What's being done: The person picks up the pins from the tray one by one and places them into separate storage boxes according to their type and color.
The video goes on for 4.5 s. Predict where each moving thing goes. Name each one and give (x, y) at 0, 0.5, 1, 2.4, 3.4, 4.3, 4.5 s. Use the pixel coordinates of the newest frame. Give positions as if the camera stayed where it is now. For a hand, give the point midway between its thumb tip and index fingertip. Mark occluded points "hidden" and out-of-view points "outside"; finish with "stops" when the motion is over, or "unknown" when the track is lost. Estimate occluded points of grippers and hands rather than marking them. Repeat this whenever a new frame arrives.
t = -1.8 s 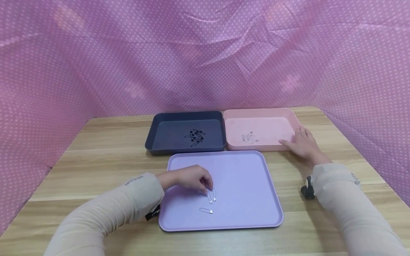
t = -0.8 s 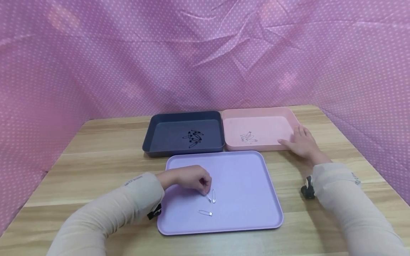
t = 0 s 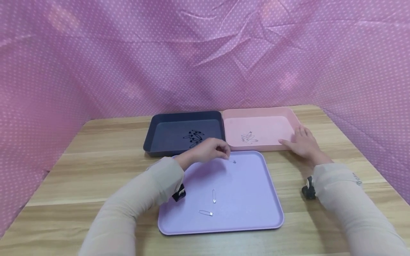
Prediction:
silver safety pin: (232, 160) (243, 139) (254, 133) hidden hidden hidden hidden
left hand: (225, 157) (237, 138) (246, 133) (250, 132) (234, 138) (222, 172) (220, 181)

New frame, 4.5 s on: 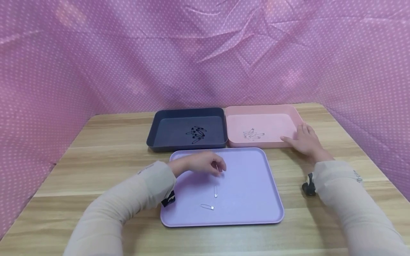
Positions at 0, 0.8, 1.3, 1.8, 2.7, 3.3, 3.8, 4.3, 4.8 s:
silver safety pin: (216, 191) (215, 191) (215, 191) (222, 180) (248, 134) (255, 128) hidden hidden hidden
left hand: (219, 174) (213, 188) (211, 188) (216, 176) (242, 132) (248, 128) (250, 130) (253, 127) (253, 122)

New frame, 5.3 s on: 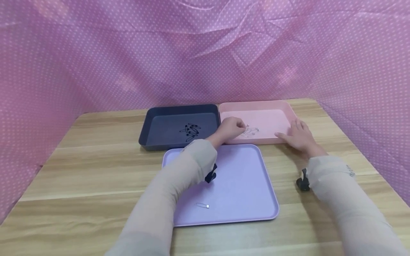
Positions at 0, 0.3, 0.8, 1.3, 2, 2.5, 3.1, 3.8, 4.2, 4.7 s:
silver safety pin: (203, 206) (203, 206) (203, 206) (203, 206) (203, 206) (204, 204) (203, 203) (219, 160) (233, 139) (244, 129)
left hand: (242, 130) (236, 137) (220, 152) (207, 171) (197, 196) (197, 204) (197, 200) (213, 157) (227, 134) (231, 127)

